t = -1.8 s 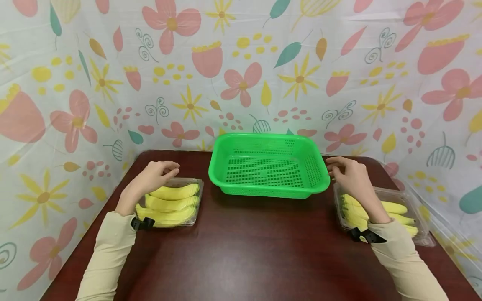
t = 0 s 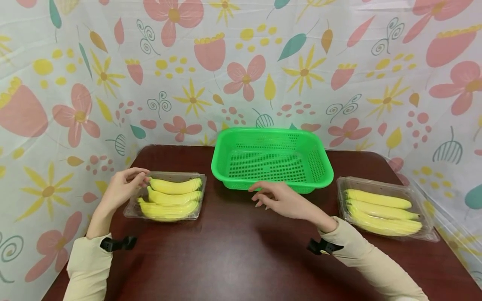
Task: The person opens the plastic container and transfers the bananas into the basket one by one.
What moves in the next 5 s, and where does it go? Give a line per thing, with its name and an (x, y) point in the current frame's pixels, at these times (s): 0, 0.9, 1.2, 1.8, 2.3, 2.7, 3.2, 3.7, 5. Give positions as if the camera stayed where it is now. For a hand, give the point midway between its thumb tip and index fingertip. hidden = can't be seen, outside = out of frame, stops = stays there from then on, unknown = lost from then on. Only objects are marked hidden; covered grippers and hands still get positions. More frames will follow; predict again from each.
left hand: (156, 174) (132, 185) (134, 192) (140, 200) (137, 207) (136, 205) (135, 206) (133, 204) (133, 198)
right hand: (260, 195) (227, 214) (218, 214) (208, 217) (203, 221) (203, 219) (202, 218) (203, 213) (209, 200)

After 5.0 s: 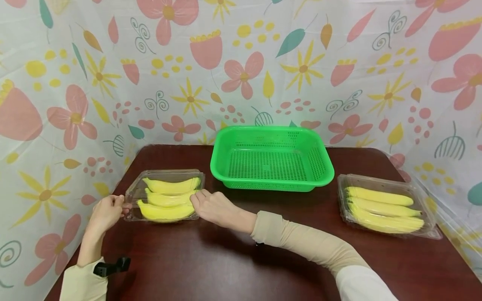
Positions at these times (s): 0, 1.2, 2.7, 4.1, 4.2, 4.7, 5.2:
left hand: (132, 200) (124, 170) (154, 173) (169, 191) (170, 192) (176, 197) (175, 201)
right hand: (207, 201) (202, 174) (214, 174) (282, 152) (289, 150) (315, 145) (333, 145)

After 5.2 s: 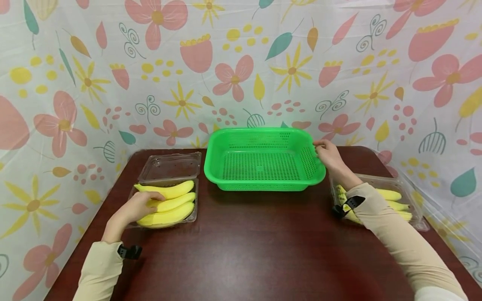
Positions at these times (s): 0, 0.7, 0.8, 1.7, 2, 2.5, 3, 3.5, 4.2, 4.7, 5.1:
left hand: (170, 205) (169, 205) (167, 205) (165, 193) (159, 191) (154, 189) (150, 191) (149, 193) (157, 197) stops
right hand: (324, 144) (325, 152) (325, 153) (325, 154) (325, 154) (325, 154) stops

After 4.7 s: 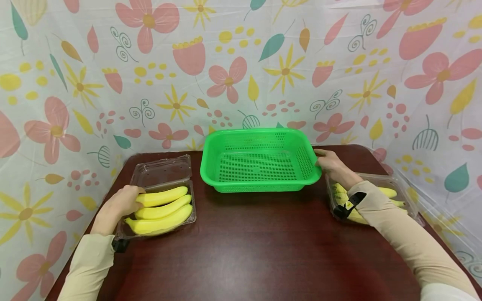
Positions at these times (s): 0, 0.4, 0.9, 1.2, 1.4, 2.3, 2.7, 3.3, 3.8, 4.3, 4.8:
yellow banana: (160, 198) (158, 195) (158, 189) (161, 187) (164, 186) (177, 178) (184, 177) (195, 174) (203, 174) (214, 174) (219, 174)
left hand: (153, 200) (151, 198) (151, 194) (155, 193) (158, 192) (172, 184) (179, 182) (189, 179) (196, 177) (207, 175) (212, 174)

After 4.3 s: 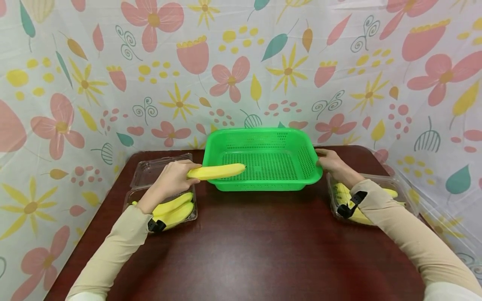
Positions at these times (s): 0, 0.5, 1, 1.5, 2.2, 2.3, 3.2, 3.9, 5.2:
yellow banana: (216, 172) (221, 172) (226, 173) (231, 173) (238, 175) (240, 176) (240, 178) (244, 178) (242, 175)
left hand: (209, 174) (214, 173) (219, 173) (225, 173) (233, 175) (234, 176) (235, 177) (237, 178) (224, 163)

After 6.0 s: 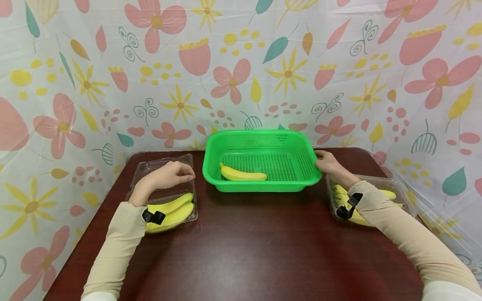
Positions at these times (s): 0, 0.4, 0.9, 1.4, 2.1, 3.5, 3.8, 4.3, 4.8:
yellow banana: (166, 207) (166, 207) (166, 208) (166, 207) (167, 205) (169, 197) (171, 194) (177, 188) (187, 185)
left hand: (202, 179) (191, 196) (184, 207) (179, 208) (177, 207) (177, 195) (179, 193) (184, 186) (191, 183)

